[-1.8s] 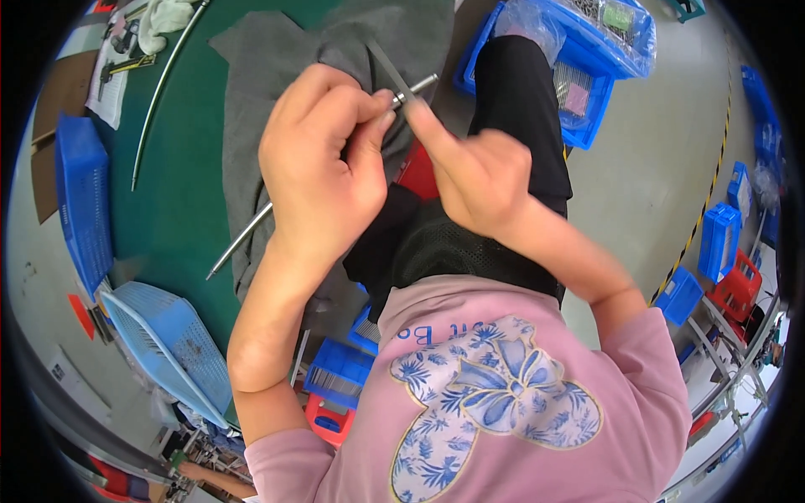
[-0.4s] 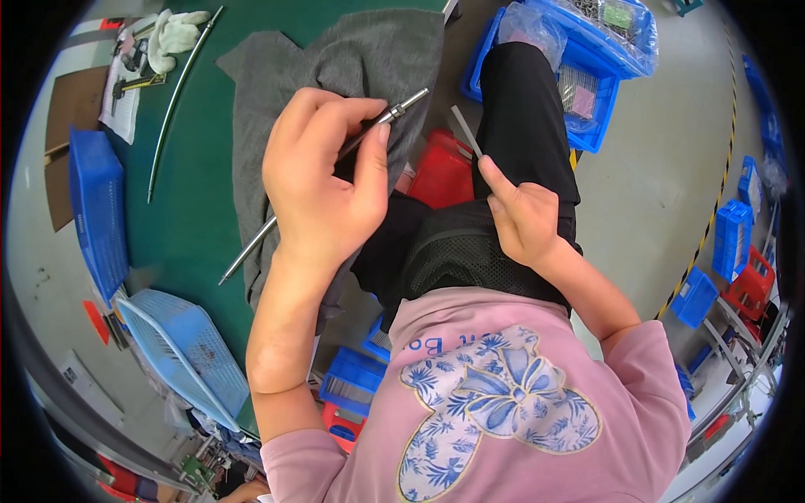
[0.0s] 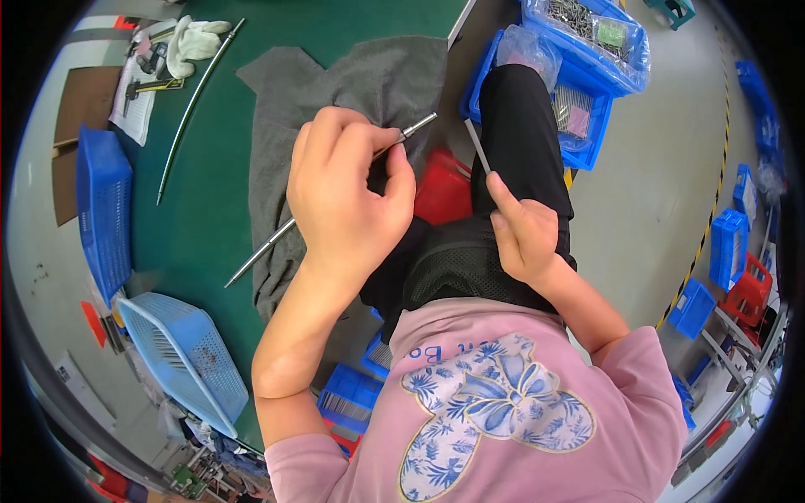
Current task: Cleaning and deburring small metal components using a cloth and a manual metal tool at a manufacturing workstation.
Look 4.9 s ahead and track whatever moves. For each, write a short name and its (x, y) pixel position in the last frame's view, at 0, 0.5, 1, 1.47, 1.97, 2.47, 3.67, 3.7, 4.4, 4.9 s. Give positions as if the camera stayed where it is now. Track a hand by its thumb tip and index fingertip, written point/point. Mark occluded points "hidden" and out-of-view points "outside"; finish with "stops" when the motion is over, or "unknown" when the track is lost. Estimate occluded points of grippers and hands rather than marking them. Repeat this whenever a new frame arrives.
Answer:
flat metal hand file: (479, 150) (462, 152) (464, 142) (446, 149) (432, 140) (433, 137) (446, 143) (436, 125) (442, 129) (405, 95)
left hand: (391, 152)/(388, 145) (404, 153)/(400, 144) (397, 151)/(389, 148) (401, 147)/(395, 140) (402, 148)/(396, 147) (405, 152)/(399, 149) (410, 151)/(402, 151) (410, 151)/(402, 151) (401, 147)/(395, 143) (404, 147)/(396, 147)
right hand: (489, 213)/(484, 174) (479, 215)/(470, 176) (479, 209)/(470, 170) (470, 213)/(457, 174) (466, 206)/(438, 164) (478, 211)/(442, 164) (464, 186)/(438, 152) (466, 186)/(440, 152) (445, 175)/(430, 155) (467, 183)/(426, 128)

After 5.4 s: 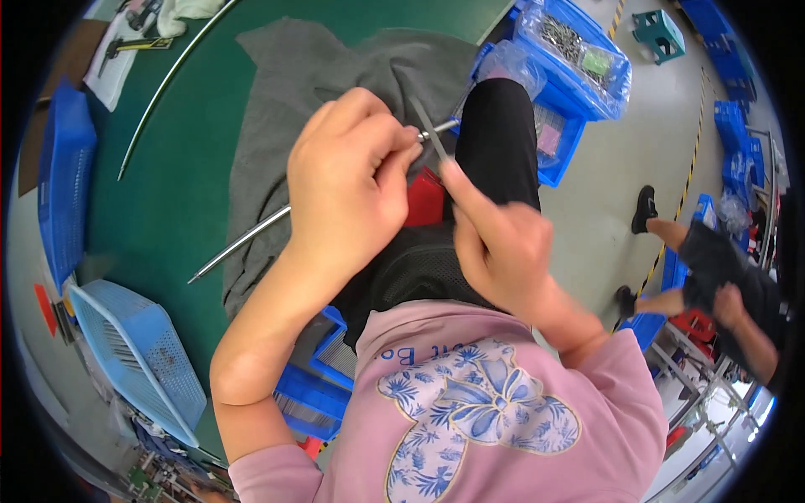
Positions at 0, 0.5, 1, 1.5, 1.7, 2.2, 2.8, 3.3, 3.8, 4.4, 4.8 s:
steel rod with collar: (322, 189) (321, 194) (320, 190) (321, 186) (321, 187) (310, 188) (186, 70) (168, 67) stops
flat metal hand file: (431, 132) (438, 166) (421, 134) (401, 102) (432, 172) (449, 188) (491, 141) (496, 119) (451, 151) (508, 148) (419, 78)
steel rod with collar: hidden hidden hidden hidden hidden hidden hidden hidden hidden (260, 157) (254, 190)
left hand: (404, 148)/(399, 147) (403, 155)/(397, 154) (396, 151)/(390, 147) (393, 147)/(389, 142) (393, 151)/(390, 144) (383, 148)/(381, 141) (253, 10)/(237, 6) (142, 305)/(136, 293) (109, 306)/(99, 302) (297, 147)/(344, 103) (302, 145)/(300, 125)
right hand: (462, 211)/(444, 161) (456, 227)/(436, 182) (438, 200)/(428, 161) (434, 186)/(414, 144) (455, 227)/(446, 194) (459, 244)/(457, 214) (493, 195)/(495, 161) (497, 177)/(500, 139) (452, 209)/(460, 173) (494, 207)/(507, 171) (478, 147)/(454, 94)

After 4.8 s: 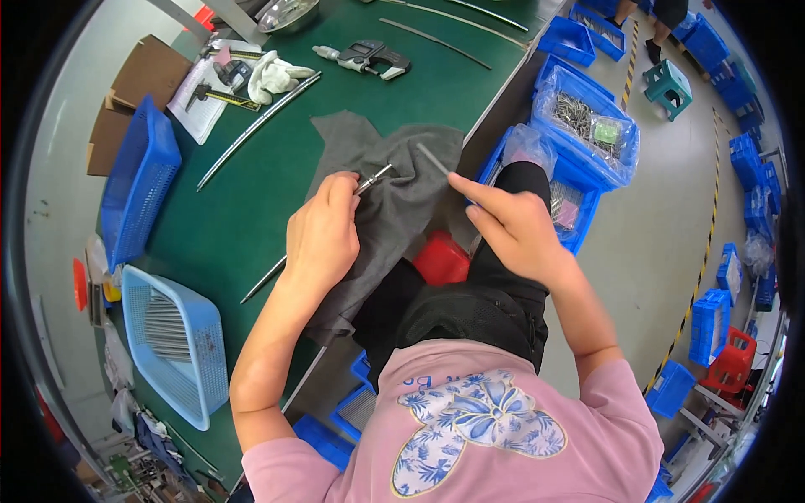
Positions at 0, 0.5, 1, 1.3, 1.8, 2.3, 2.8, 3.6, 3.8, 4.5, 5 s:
flat metal hand file: (435, 161) (418, 174) (431, 185) (476, 162) (468, 172) (483, 173) (463, 204) (456, 226) (384, 194) (395, 189) (393, 183)
steel rod with collar: (314, 231) (302, 261) (310, 274) (352, 238) (356, 232) (365, 233) (367, 242) (380, 238) (370, 226) (384, 205) (378, 224)
grey cloth: (371, 207) (363, 216) (355, 209) (376, 171) stops
left hand: (352, 205)/(353, 190) (330, 246)/(331, 234) (338, 262)/(342, 245) (393, 225)/(399, 212) (398, 216)/(403, 206) (412, 207)/(415, 197) (411, 218)/(419, 200) (426, 218)/(431, 204) (377, 223)/(382, 217) (385, 202)/(381, 200) (396, 217)/(394, 215)
right hand: (479, 212)/(460, 173) (468, 216)/(446, 182) (478, 222)/(449, 196) (505, 218)/(487, 181) (503, 215)/(489, 181) (516, 227)/(501, 186) (493, 253)/(475, 219) (470, 257)/(458, 226) (414, 250)/(404, 208) (421, 244)/(413, 205) (424, 235)/(406, 197)

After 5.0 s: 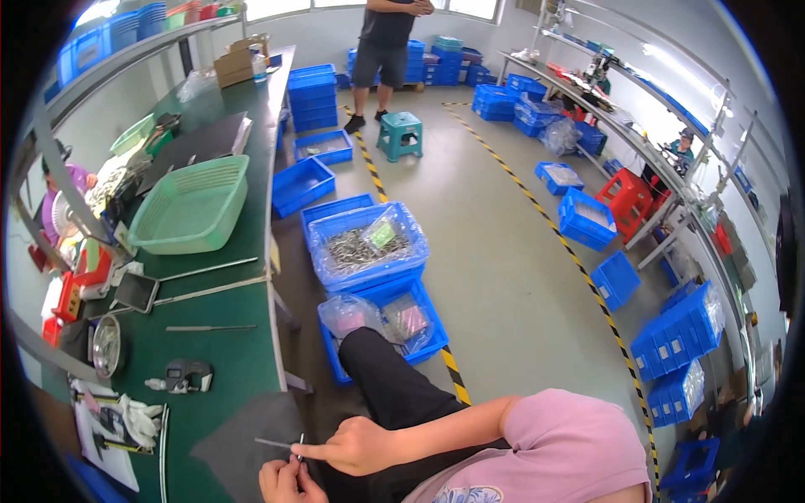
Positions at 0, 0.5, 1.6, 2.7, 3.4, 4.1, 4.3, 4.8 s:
flat metal hand file: (275, 444) (302, 445) (304, 441) (304, 414) (338, 423) (309, 424) (338, 430) (308, 429)
steel rod with collar: (294, 478) (298, 478) (305, 478) (303, 499) stops
left hand: (300, 464)/(297, 464) (304, 460)/(301, 461) (309, 460)/(307, 462) (311, 451)/(306, 452) (309, 449)/(304, 452) (316, 456)/(309, 454) (313, 457)/(307, 454) (306, 458)/(303, 458)
right hand: (330, 455)/(291, 448) (355, 452)/(320, 445) (349, 449)/(318, 442) (342, 432)/(312, 429) (376, 433)/(343, 433) (366, 437)/(325, 435) (378, 440)/(340, 436) (360, 445)/(326, 444)

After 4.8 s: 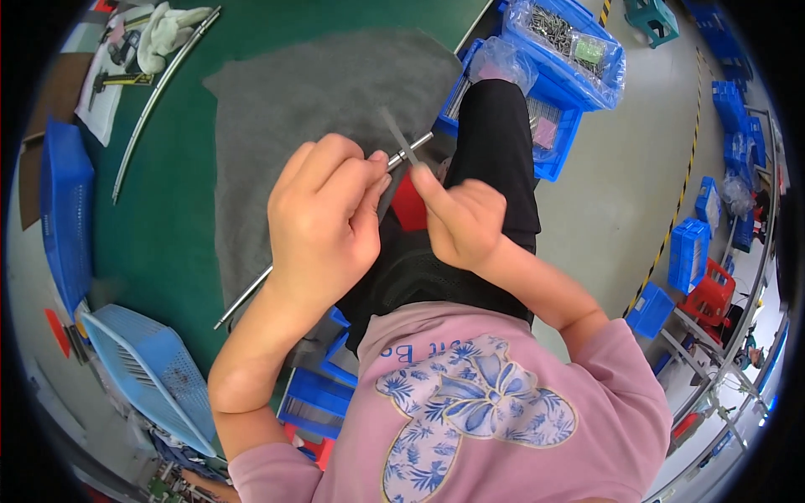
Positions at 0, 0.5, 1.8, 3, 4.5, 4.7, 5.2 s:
flat metal hand file: (400, 138) (374, 135) (365, 121) (360, 107) (425, 201) (425, 194) (424, 173)
right hand: (434, 203)/(411, 174) (418, 189)/(396, 159) (428, 202)/(400, 157) (423, 200)/(396, 159) (463, 230)/(447, 210) (454, 235)/(440, 214) (462, 229)/(447, 195)

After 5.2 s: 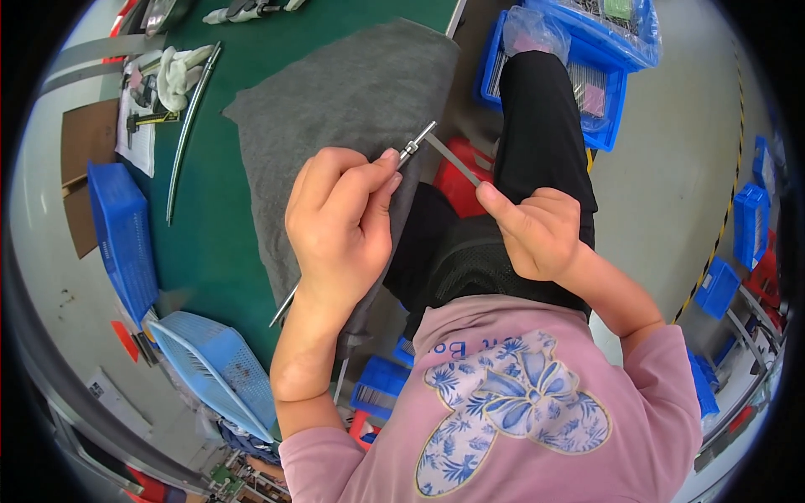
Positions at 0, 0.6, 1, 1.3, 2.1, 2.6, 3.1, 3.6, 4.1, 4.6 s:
flat metal hand file: (455, 161) (458, 171) (440, 42) (488, 68) (460, 151) (448, 159) (454, 152) (396, 107) (446, 134) (464, 155)
left hand: (391, 172)/(388, 165) (402, 174)/(397, 168) (406, 174)/(396, 170) (406, 172)/(398, 166) (394, 165)/(390, 157) (396, 162)/(389, 149) (404, 167)/(397, 150) (397, 159)/(392, 154) stops
right hand: (505, 214)/(479, 181) (508, 224)/(471, 194) (505, 150)/(466, 98) (522, 153)/(503, 103) (504, 215)/(476, 182) (503, 216)/(466, 184) (505, 204)/(464, 175) (485, 185)/(427, 141) (493, 194)/(452, 161) (488, 199)/(459, 173)

